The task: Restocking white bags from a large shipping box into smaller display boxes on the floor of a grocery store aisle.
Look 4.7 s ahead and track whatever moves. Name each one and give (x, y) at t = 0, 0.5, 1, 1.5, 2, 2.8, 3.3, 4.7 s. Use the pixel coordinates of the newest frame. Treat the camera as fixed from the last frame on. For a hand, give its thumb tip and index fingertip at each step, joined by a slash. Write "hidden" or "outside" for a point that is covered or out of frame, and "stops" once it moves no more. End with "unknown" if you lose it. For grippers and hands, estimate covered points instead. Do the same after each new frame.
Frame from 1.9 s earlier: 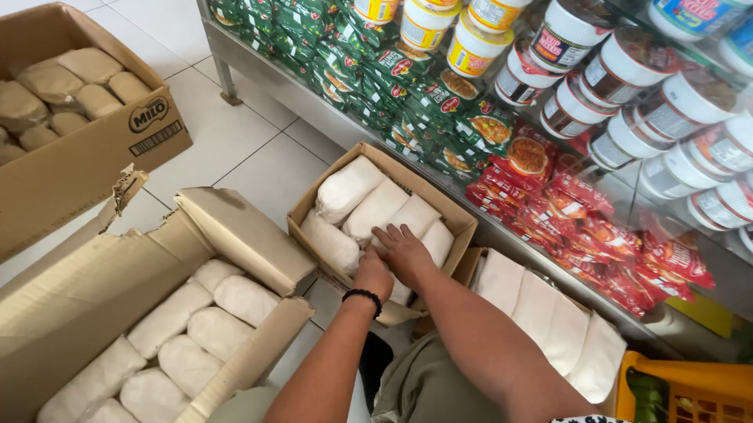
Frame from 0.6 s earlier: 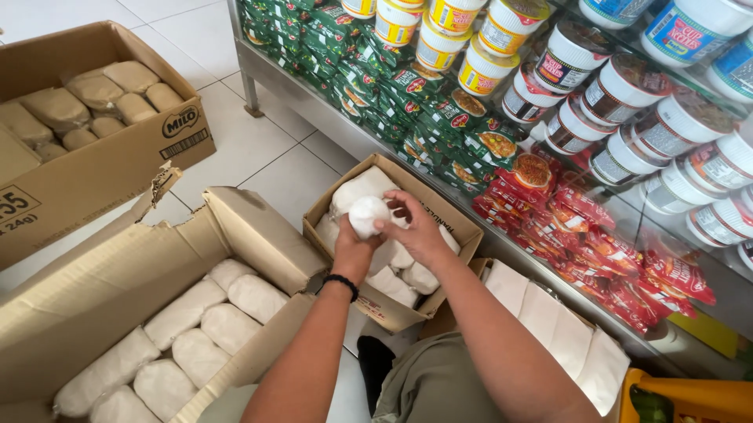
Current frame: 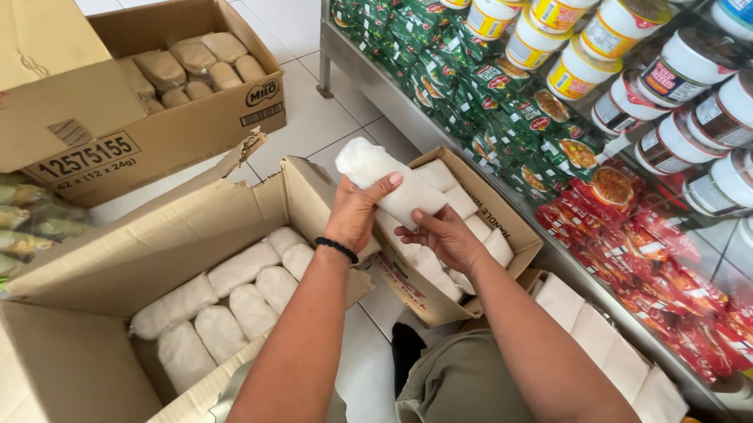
white plastic-wrapped bag: (391, 186) (289, 198) (265, 249) (271, 247) (285, 239) stops
left hand: (394, 176)/(379, 155) (243, 185)/(234, 171) (240, 263)/(229, 259) (257, 267)/(244, 259) (302, 233)/(303, 240) (440, 223)/(433, 216) (429, 222)/(418, 226) (437, 200)/(420, 193)
right hand: (416, 213)/(408, 197) (319, 208)/(324, 201) (287, 244)/(296, 223) (292, 258)/(293, 239) (322, 252)/(312, 244) (455, 233)/(455, 226) (447, 242)/(436, 225) (480, 194)/(460, 212)

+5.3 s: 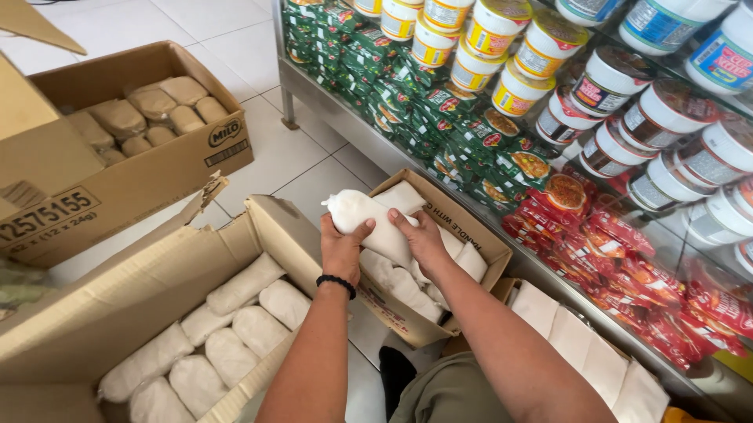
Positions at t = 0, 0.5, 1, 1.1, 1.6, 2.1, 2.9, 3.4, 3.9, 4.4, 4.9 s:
white plastic-wrapped bag: (372, 226) (307, 228) (215, 293) (204, 310) (179, 325) (188, 332) stops
left hand: (372, 222)/(346, 209) (291, 212)/(267, 211) (195, 284)/(205, 293) (188, 293)/(197, 303) (171, 334)/(176, 342) (173, 340)/(151, 360) (392, 241)/(390, 238) (385, 236)/(374, 238) (380, 253)/(370, 240) (427, 266)/(400, 230) (418, 245)/(399, 232)
right hand: (394, 211)/(396, 216) (326, 219)/(336, 210) (229, 296)/(256, 265) (218, 302)/(246, 281) (204, 315)/(211, 295) (231, 315)/(218, 310) (416, 262)/(414, 259) (395, 247)/(384, 230) (391, 238)/(379, 227) (408, 234)/(415, 233) (431, 232)/(423, 219)

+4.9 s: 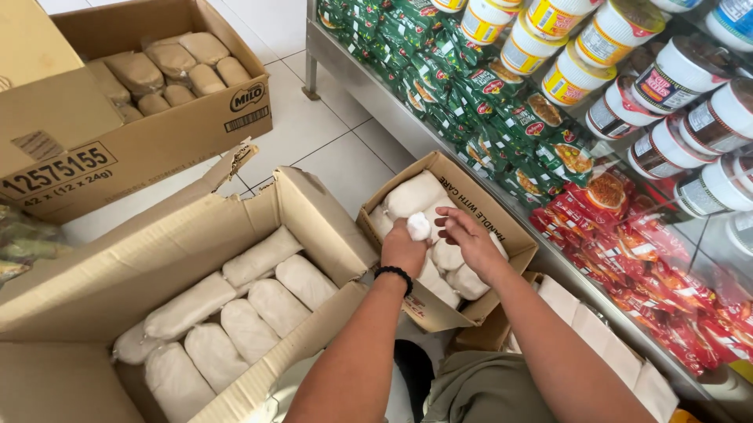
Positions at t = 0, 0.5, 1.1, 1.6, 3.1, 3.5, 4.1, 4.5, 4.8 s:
white plastic-wrapped bag: (419, 229) (402, 222) (284, 229) (296, 278) (309, 280) stops
left hand: (431, 241)/(412, 226) (393, 196)/(375, 191) (245, 205)/(245, 217) (285, 271)/(284, 280) (410, 214)/(401, 214) (451, 274)/(450, 265) (410, 253)/(415, 239) (409, 253)/(415, 234) (419, 266)/(425, 223)
right hand: (446, 229)/(437, 214) (417, 262)/(416, 234) (315, 245)/(313, 219) (308, 274)/(305, 264) (423, 259)/(418, 257) (453, 271)/(453, 266) (414, 274)/(428, 258) (420, 268)/(423, 257) (435, 262)/(437, 249)

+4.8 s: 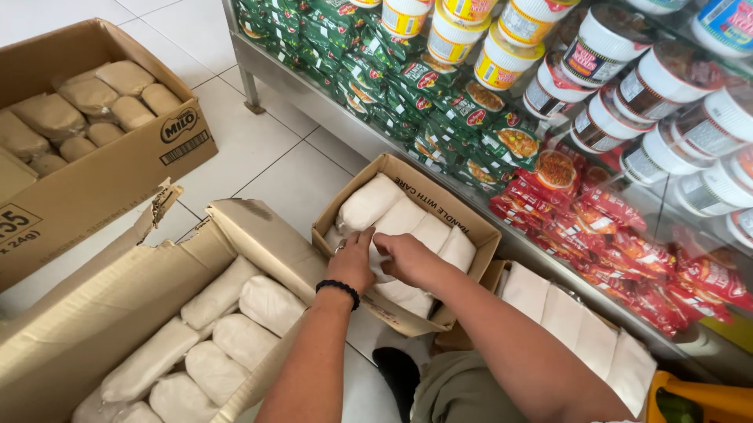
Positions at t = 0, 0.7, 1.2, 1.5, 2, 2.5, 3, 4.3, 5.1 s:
white plastic-wrapped bag: (376, 258) (367, 238) (334, 234) (262, 242) (213, 314) (239, 338) (244, 335) (247, 341) (247, 341)
left hand: (370, 275)/(370, 230) (363, 215)/(356, 212) (316, 194)/(313, 195) (268, 241)/(249, 204) (211, 309)/(216, 304) (233, 332)/(225, 327) (245, 343)/(238, 347) (397, 267)/(393, 266) (410, 291)/(404, 274)
right hand: (384, 269)/(385, 256) (381, 254)/(385, 222) (352, 245)/(354, 233) (293, 277)/(289, 232) (230, 316)/(234, 289) (259, 348)/(253, 316) (238, 333)/(230, 321) (417, 287)/(417, 282) (437, 293)/(433, 284)

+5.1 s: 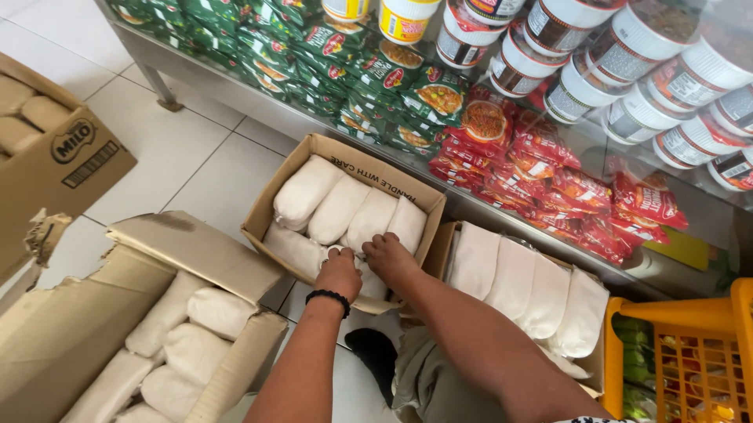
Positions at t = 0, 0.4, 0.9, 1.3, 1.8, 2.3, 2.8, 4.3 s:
white plastic-wrapped bag: hidden (353, 265) (362, 259) (364, 259) (336, 242) (340, 257) (298, 236) (152, 388)
left hand: (359, 273)/(350, 257) (361, 289)/(336, 250) (373, 284)/(348, 245) (363, 263)/(352, 246) (309, 213)/(299, 206) (313, 230)/(316, 233) (291, 223)/(267, 203) (133, 389)/(119, 367)
right hand: (388, 268)/(383, 260) (376, 267)/(363, 255) (364, 266)/(360, 250) (384, 280)/(356, 237) (349, 238)/(344, 230) (328, 242)/(343, 243) (301, 247)/(313, 223) (159, 376)/(131, 348)

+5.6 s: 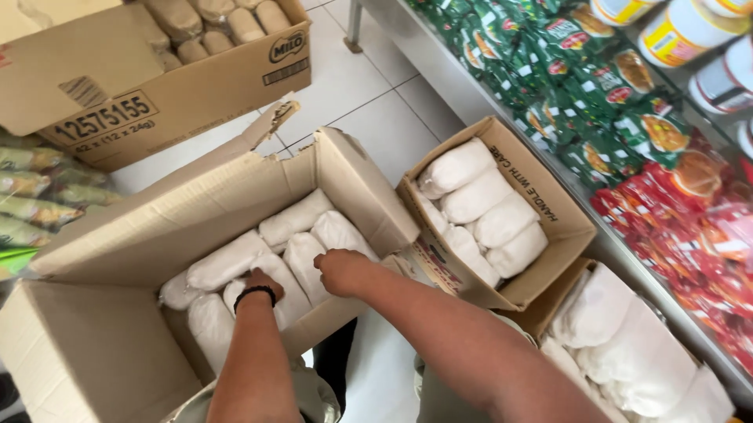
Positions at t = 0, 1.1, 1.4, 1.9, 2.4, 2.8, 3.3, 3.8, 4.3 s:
white plastic-wrapped bag: (282, 288) (298, 287) stops
white plastic-wrapped bag: hidden hidden hidden hidden (522, 237) (547, 227) (556, 192) (547, 195) (502, 185)
left hand: (262, 277)/(242, 267) (468, 219)/(457, 195) (493, 239)/(495, 223) (497, 243)/(501, 233) (501, 254)/(502, 231) (544, 263)/(525, 213) (573, 214)/(553, 188) (571, 197)/(545, 175) (520, 166)/(493, 145)
right hand: (325, 279)/(319, 266) (482, 223)/(484, 219) (546, 251)/(525, 228) (529, 245)/(513, 229) (546, 244)/(529, 227) (548, 228)/(561, 214) (578, 202)/(565, 182) (549, 228)/(538, 196) (510, 204)/(495, 176)

